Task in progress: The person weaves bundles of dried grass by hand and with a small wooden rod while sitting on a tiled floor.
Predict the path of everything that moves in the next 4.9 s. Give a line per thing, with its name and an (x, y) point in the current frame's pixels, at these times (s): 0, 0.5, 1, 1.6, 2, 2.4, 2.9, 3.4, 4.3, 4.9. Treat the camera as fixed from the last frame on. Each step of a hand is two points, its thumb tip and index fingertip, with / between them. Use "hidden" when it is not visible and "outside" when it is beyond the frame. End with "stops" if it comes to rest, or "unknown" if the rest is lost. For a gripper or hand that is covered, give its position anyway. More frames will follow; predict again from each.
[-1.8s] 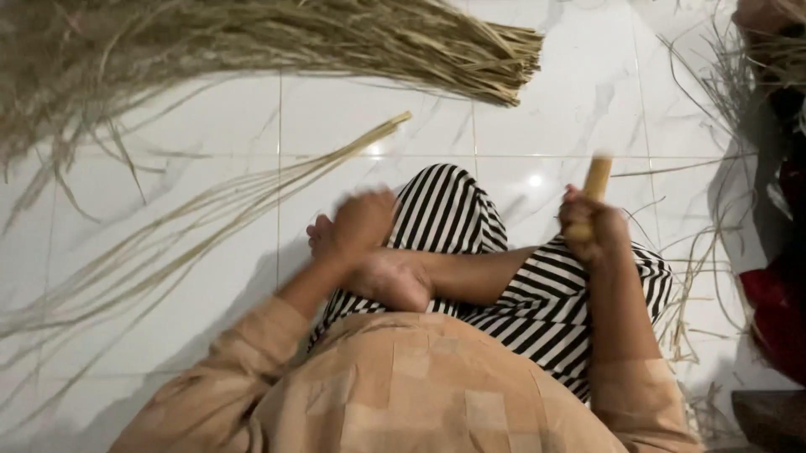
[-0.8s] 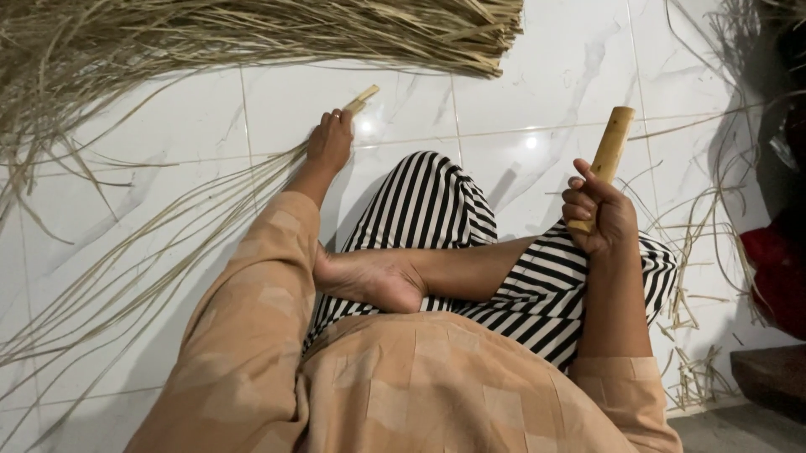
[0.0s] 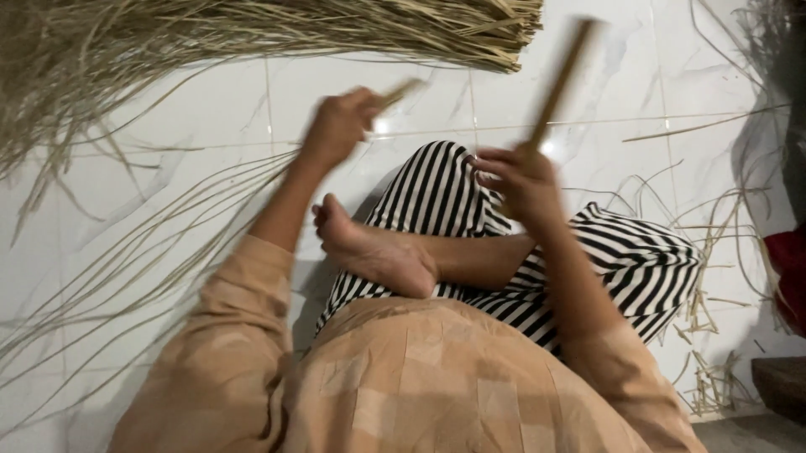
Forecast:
flat bamboo stick: (554, 101) (758, 79) (660, 61) (481, 30) (507, 60) (593, 89) (676, 117) (584, 131) (592, 81) (493, 90)
few long dried grass strands: (189, 216) (341, 162) (569, 335) (457, 306) (445, 277) (547, 208) (695, 108) (620, 164) (607, 168) (647, 120)
left hand: (374, 116)/(376, 115) (157, 230)/(160, 221) (571, 100)/(579, 79) (490, 97)/(509, 92) (376, 52)/(405, 61) unknown
right hand: (484, 162)/(505, 157) (730, 49)/(736, 66) outside (489, 108)/(502, 99) (501, 137)/(515, 131) (799, 145)/(790, 136) (618, 186)/(633, 163) (537, 184)/(527, 205) (570, 98)/(568, 111) (482, 127)/(487, 129)

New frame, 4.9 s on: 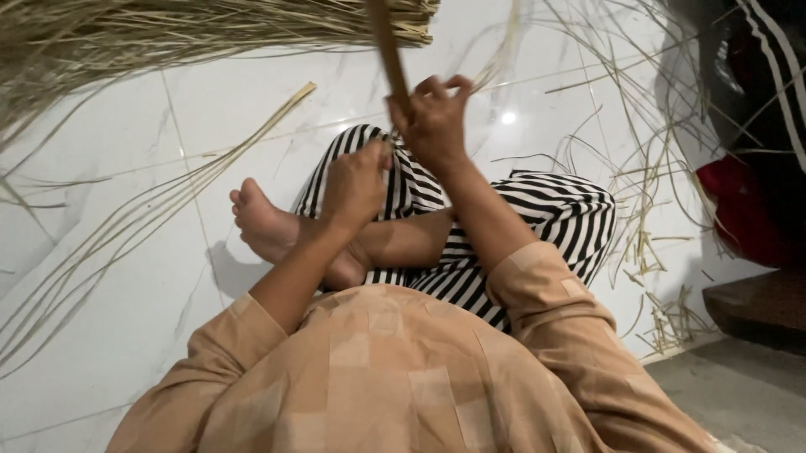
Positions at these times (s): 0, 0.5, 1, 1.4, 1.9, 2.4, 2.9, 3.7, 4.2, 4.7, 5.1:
flat bamboo stick: (390, 57) (361, 101) (483, 24) (397, 79) (369, 100) (501, 28) (423, 49) (339, 102) (423, 48) (341, 110) (377, 99)
few long dried grass strands: (501, 53) (504, 22) (555, 12) (505, 11) (510, 23) (561, 24) (521, 18) (480, 20) (503, 16) (487, 30) (508, 17)
left hand: (373, 165)/(386, 165) (359, 164)/(364, 175) (359, 172)/(368, 165) (360, 181)/(375, 178) (352, 172)/(360, 176) (334, 189)/(339, 198) (352, 188)/(355, 198) (352, 172)/(352, 181) (363, 187)/(360, 206) (359, 189)/(354, 209) (360, 199)/(358, 204)
right hand: (388, 97)/(394, 97) (365, 140)/(373, 143) (451, 50)/(453, 63) (404, 100)/(404, 115) (367, 129)/(375, 139) (467, 43)/(464, 70) (410, 98)/(414, 108) (356, 145)/(370, 153) (406, 82)/(422, 100) (365, 132)/(378, 145) (387, 120)/(386, 130)

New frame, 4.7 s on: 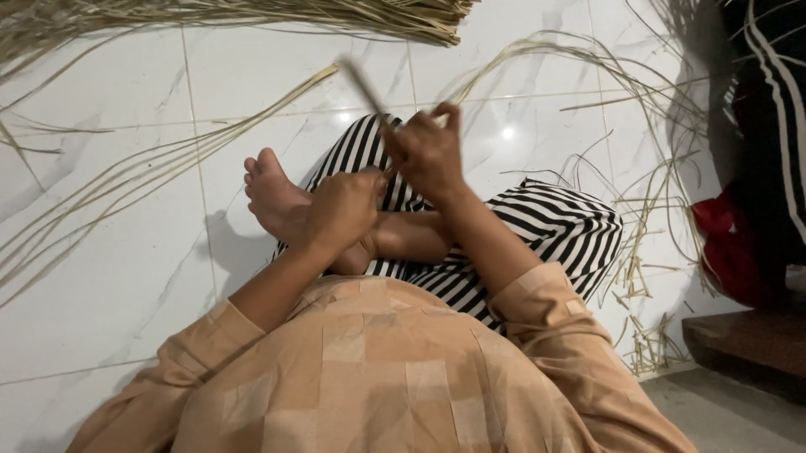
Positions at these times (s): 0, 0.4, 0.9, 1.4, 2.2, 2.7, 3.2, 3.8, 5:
flat bamboo stick: (370, 101) (409, 95) (489, 56) (576, 48) (600, 46) (696, 13) (542, 112) (442, 61) outside
few long dried grass strands: (529, 43) (552, 33) (569, 49) (608, 61) (646, 44) (577, 123) (670, 64) (652, 58) (598, 87)
left hand: (377, 182)/(368, 202) (375, 193)/(372, 197) (384, 187)/(383, 194) (427, 172)/(428, 174) (430, 188)/(425, 195) (466, 199)/(445, 216) (470, 195)/(463, 209) (439, 171)/(444, 172) (251, 113)/(262, 112)
right hand: (391, 127)/(400, 141) (416, 118)/(413, 127) (461, 75)/(464, 101) (538, 67)/(536, 102) (543, 72)/(536, 92) (613, 61)/(612, 92) (530, 131)/(538, 157) (473, 112)/(488, 137) (281, 28)/(316, 32)

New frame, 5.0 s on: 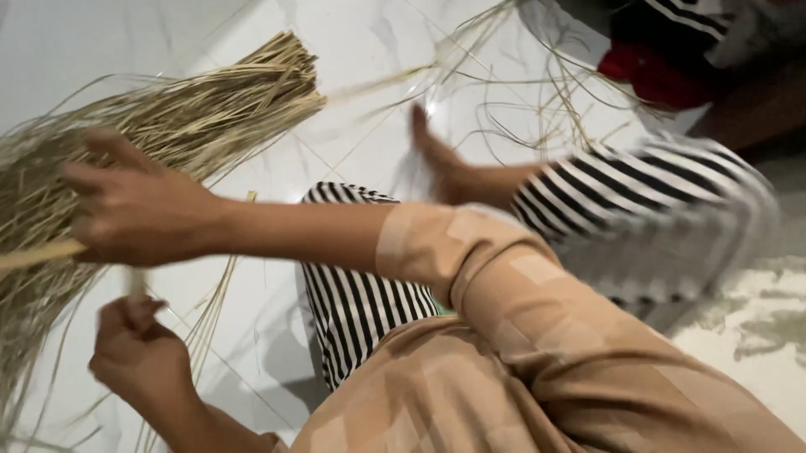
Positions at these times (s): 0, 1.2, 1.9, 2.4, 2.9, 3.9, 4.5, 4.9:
flat bamboo stick: (38, 255) (166, 271) (277, 221) (220, 186) (185, 303) (244, 131) (250, 193) (215, 298)
few long dried grass strands: (371, 86) (369, 103) (352, 101) (311, 100) (239, 179) (319, 147) (302, 149) (279, 165)
left hand: (130, 319)/(138, 310) (257, 289)/(266, 290) (323, 259)/(335, 256) (296, 287)/(300, 285) (244, 310)/(252, 311) (260, 329)/(273, 336) (267, 335)/(283, 354) (264, 329)/(279, 340)
right hand: (76, 261)/(109, 238) (224, 265)/(237, 248) (287, 237)/(311, 232) (239, 194)/(268, 200) (192, 292)/(220, 287) (237, 180)/(260, 180) (239, 220)/(250, 198) (228, 301)/(250, 308)

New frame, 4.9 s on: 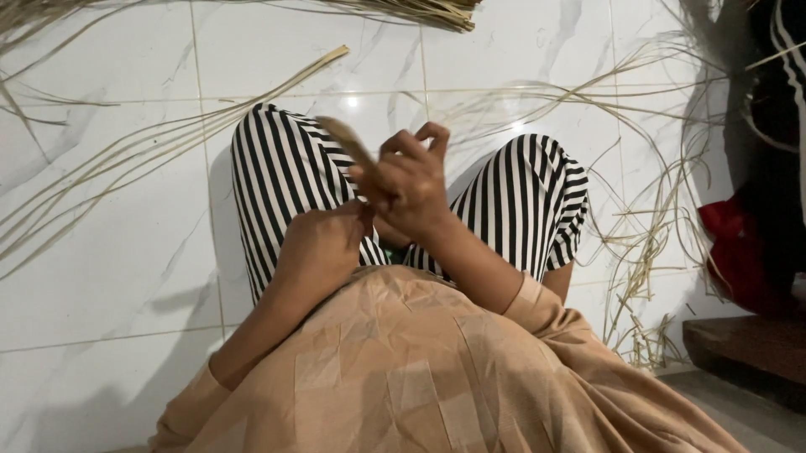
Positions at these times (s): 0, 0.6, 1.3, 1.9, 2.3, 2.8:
flat bamboo stick: (355, 156) (329, 187) (341, 190) (398, 124) (428, 88) (374, 137)
few long dried grass strands: (516, 93) (511, 100) (516, 103) (519, 84) (530, 68) (506, 75)
left hand: (362, 216)/(361, 234) (344, 204)/(338, 230) (337, 206)/(332, 238) (331, 210)/(327, 236) (329, 218)/(322, 248) (339, 206)/(329, 241)
right hand: (365, 170)/(372, 190) (354, 188)/(348, 195) (363, 161)/(370, 164) (371, 132)/(386, 138) (397, 118)/(408, 125) (342, 156)/(353, 168)

